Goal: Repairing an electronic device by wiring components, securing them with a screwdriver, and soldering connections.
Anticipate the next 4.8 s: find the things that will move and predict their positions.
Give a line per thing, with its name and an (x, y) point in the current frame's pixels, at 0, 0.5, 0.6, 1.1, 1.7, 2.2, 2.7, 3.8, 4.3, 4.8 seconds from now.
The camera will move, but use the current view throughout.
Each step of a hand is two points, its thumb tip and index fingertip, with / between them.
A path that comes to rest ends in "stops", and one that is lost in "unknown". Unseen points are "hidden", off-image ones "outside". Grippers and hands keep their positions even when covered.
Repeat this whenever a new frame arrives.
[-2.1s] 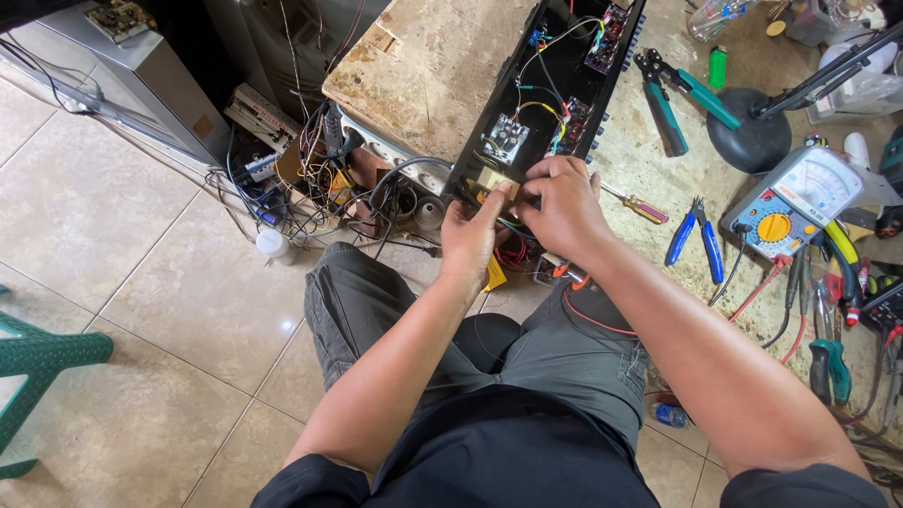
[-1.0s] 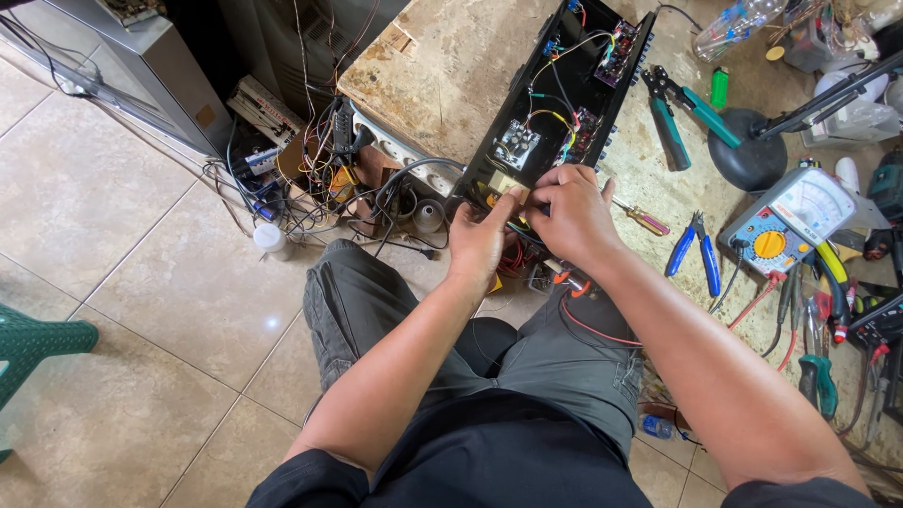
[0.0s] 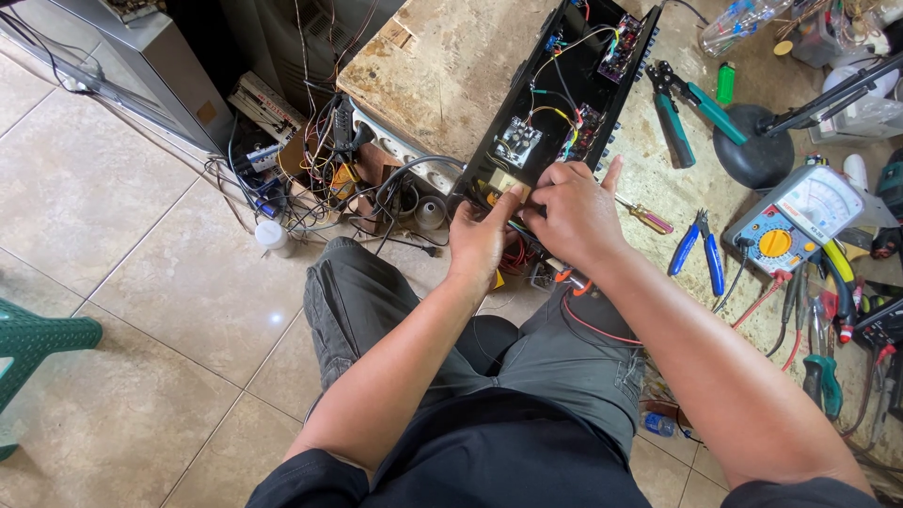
black and blue audio device chassis: (562, 104) (562, 105) (562, 105) (570, 96) (578, 95) (590, 90) (582, 91) (602, 90) (608, 64) (564, 35)
screwdriver with red and yellow handle: (636, 210) (636, 210) (636, 210) (636, 210) (635, 206) (636, 205) (655, 235) (564, 274) (567, 260) (539, 212)
left hand: (519, 184)/(495, 201) (518, 189)/(494, 203) (520, 187)/(494, 201) (523, 184)/(497, 198) (509, 190)/(492, 209) (516, 233)/(517, 225) (519, 220)/(517, 218) (538, 206)/(539, 198) (523, 206)/(523, 190) (485, 182)/(476, 173)
right hand: (528, 212)/(530, 210) (528, 217)/(534, 218) (528, 218)/(531, 207) (531, 219)/(537, 223) (640, 219)/(651, 200) (638, 217)/(644, 210) (649, 244)/(648, 240) (559, 293)/(554, 274) (561, 273)/(557, 253) (540, 231)/(540, 211)

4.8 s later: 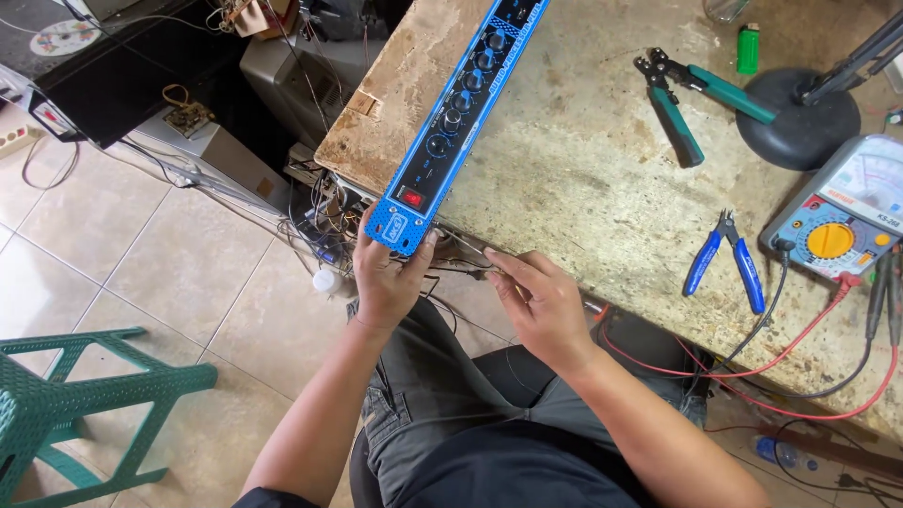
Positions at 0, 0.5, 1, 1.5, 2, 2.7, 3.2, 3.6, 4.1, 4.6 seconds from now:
black and blue audio device chassis: (477, 82) (465, 74) (461, 70) (475, 71) (471, 71) (475, 65) (466, 66) stops
right hand: (493, 275)/(487, 257) (485, 272)/(478, 251) (482, 274)/(476, 254) (497, 266)/(476, 254) (479, 275)/(493, 247) (477, 272)/(487, 258) (489, 244)/(483, 254) (464, 267)/(478, 242) (481, 252)/(487, 253) (485, 242)/(478, 263)

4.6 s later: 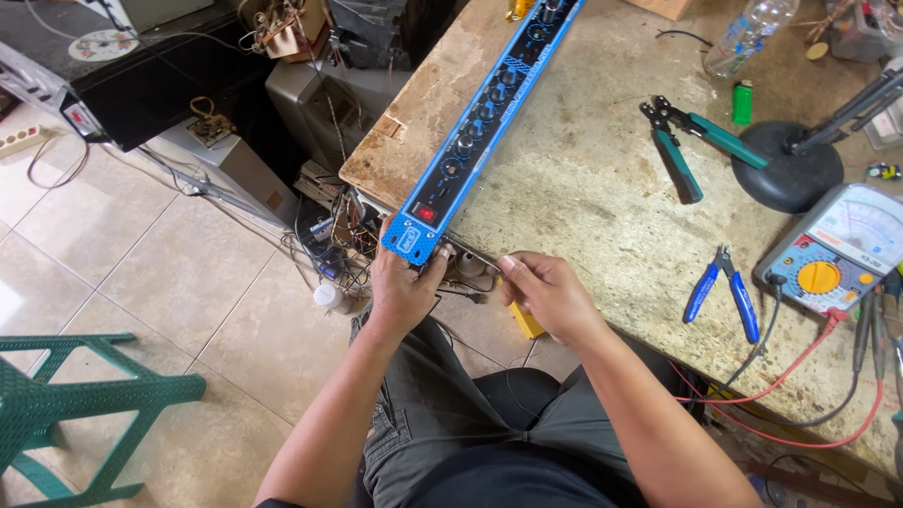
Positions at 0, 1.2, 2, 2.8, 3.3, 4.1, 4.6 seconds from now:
black and blue audio device chassis: (494, 99) (497, 99) (516, 101) (518, 96) (525, 101) (528, 110) (513, 108)
screwdriver with red and yellow handle: (497, 267) (510, 269) (505, 268) (509, 275) (513, 276) (509, 279) (499, 271)
left hand: (445, 250)/(432, 234) (450, 252)/(437, 236) (457, 253)/(446, 239) (454, 253)/(443, 243) (450, 257)/(442, 246) (457, 257)/(443, 249) (446, 254)/(428, 252)
right hand: (502, 259)/(494, 278) (494, 280)/(507, 262) (513, 263)/(510, 276) (498, 284)/(506, 272) (502, 292)/(515, 279) (496, 297)/(508, 278) (503, 282)/(502, 276)

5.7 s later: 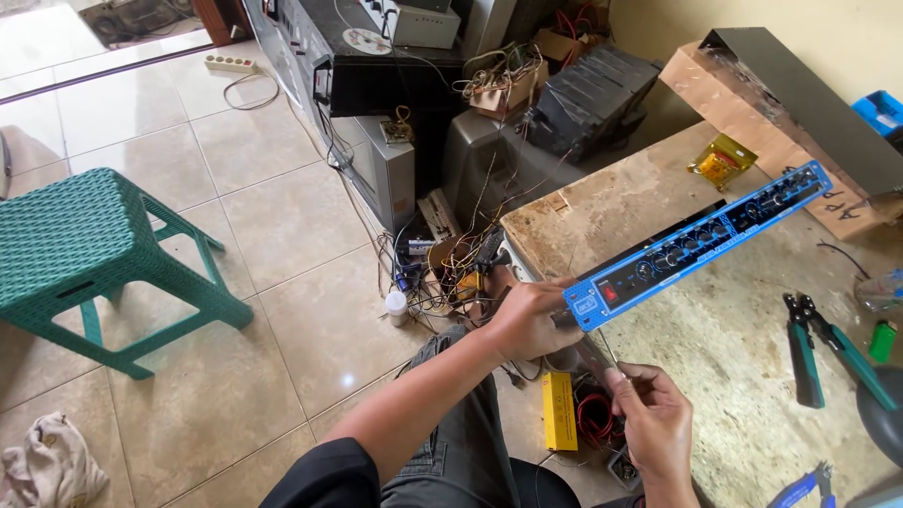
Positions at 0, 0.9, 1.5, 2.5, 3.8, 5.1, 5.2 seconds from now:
black and blue audio device chassis: (694, 243) (699, 247) (714, 248) (707, 237) (701, 235) (692, 229) (695, 229)
screwdriver with red and yellow handle: (617, 367) (607, 362) (610, 356) (609, 349) stops
right hand: (611, 377)/(616, 366) (612, 374)/(607, 361) (614, 361)/(606, 364) (615, 358)/(607, 341) (609, 357)/(602, 346) (608, 349)/(594, 341) (610, 347)/(597, 338)

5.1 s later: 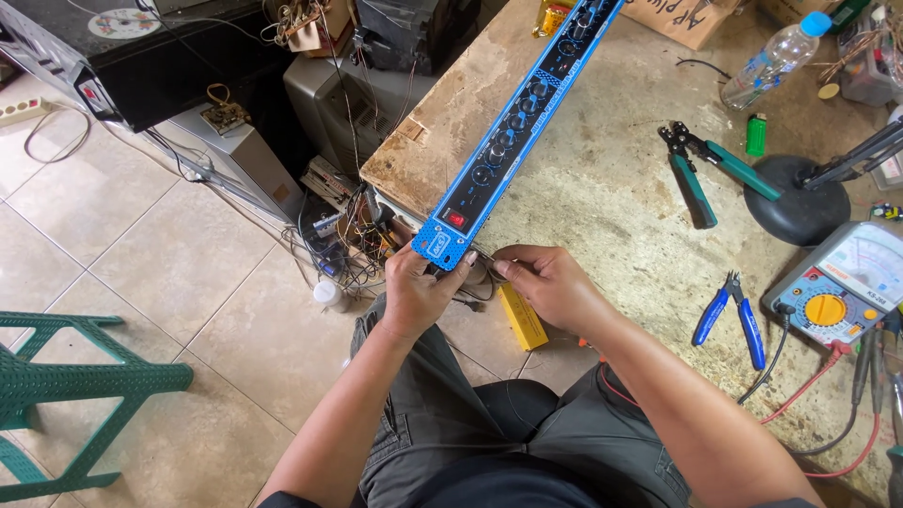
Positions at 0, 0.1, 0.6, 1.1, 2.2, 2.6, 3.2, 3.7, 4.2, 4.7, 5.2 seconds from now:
black and blue audio device chassis: (525, 109) (527, 108) (560, 131) (582, 159) (604, 183) (596, 186) (596, 188) (596, 190) (594, 194) (591, 198) (590, 201)
screwdriver with red and yellow handle: (499, 264) (500, 263) hidden hidden (673, 237) (673, 248) stops
green-handled wire stripper: (698, 162) (698, 162) (706, 153) (712, 111) (737, 165) stops
left hand: (472, 256)/(461, 253) (474, 254)/(461, 255) (507, 265)/(496, 263) (549, 287)/(546, 277) (574, 320)/(584, 306) (559, 300)/(551, 307) (568, 308)/(572, 307) (540, 298)/(537, 299) (530, 300)/(529, 299) (552, 313)/(562, 314) (562, 308)/(553, 308)
right hand: (499, 267)/(486, 263) (499, 265)/(486, 260) (688, 199)/(703, 188) (732, 137)/(733, 136) (680, 243)/(694, 218) (589, 337)/(598, 315) (589, 321)/(599, 322) (579, 317)/(575, 310) (583, 319)/(570, 311) (584, 330)/(596, 323) (580, 302)/(581, 304)

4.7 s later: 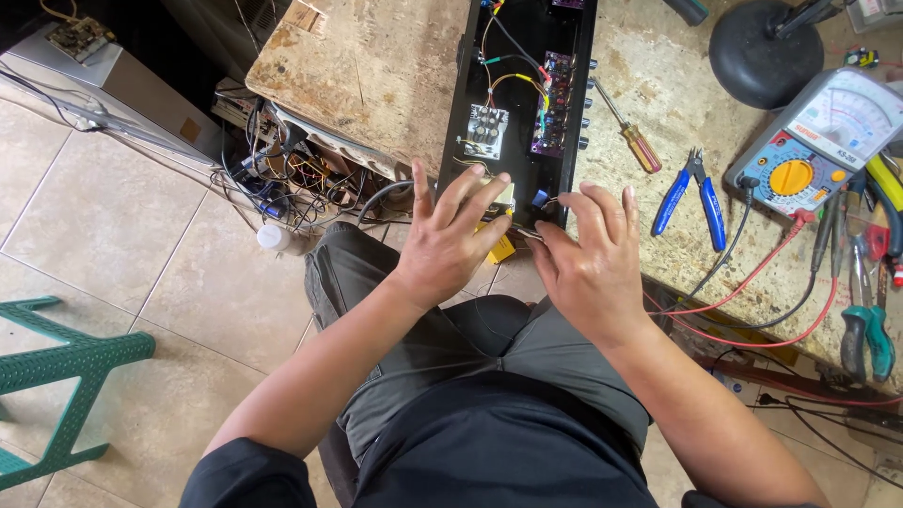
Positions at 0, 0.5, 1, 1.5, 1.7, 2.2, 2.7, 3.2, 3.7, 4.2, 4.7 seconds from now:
black and blue audio device chassis: (525, 76) (524, 81) (526, 78) (523, 80) (522, 79) (521, 80) (520, 75) (519, 70) (496, 35) (516, 30) (525, 35)
left hand: (495, 224)/(505, 224) (505, 217)/(496, 218) (506, 220)/(497, 217) (493, 216)/(500, 213) (495, 223)/(503, 222) (499, 225)/(501, 221) (489, 214)/(524, 208) (507, 212)/(520, 213) (556, 186)/(556, 178) (566, 175)/(559, 171) (565, 173)/(559, 169)
right hand: (530, 238)/(543, 229) (523, 207)/(525, 209) (521, 213)/(528, 212) (529, 247)/(531, 252) (522, 243)/(527, 244) (512, 255)/(516, 252) (515, 242)/(515, 240) (517, 231)/(533, 233) (576, 193)/(582, 181) (591, 187)/(587, 179) (588, 203)/(588, 192)

